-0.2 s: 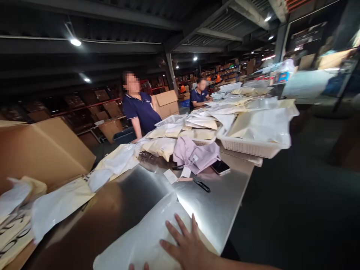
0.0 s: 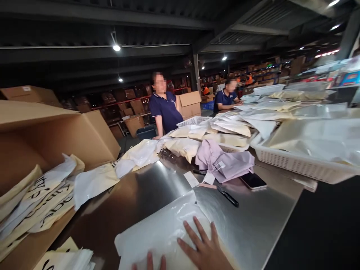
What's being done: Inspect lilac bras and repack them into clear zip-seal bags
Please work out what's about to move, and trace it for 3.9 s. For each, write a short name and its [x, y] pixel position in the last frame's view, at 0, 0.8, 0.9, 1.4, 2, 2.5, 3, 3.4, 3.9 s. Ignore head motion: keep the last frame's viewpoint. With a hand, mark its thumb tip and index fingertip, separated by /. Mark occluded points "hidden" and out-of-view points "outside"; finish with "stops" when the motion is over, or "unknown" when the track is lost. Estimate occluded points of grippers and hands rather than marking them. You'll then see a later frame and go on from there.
clear and cream zip-seal bag with barcode label: [166, 238] [152, 253] [155, 249] [156, 251] [159, 247] [155, 247] stops
black marker pen: hidden hidden hidden outside [199, 201] [195, 210] stops
right hand: outside/[175, 240] [186, 168]/[188, 168] [188, 166]/[188, 164] outside [185, 200]/[188, 204] [182, 217]/[184, 217] [183, 216]/[184, 216] stops

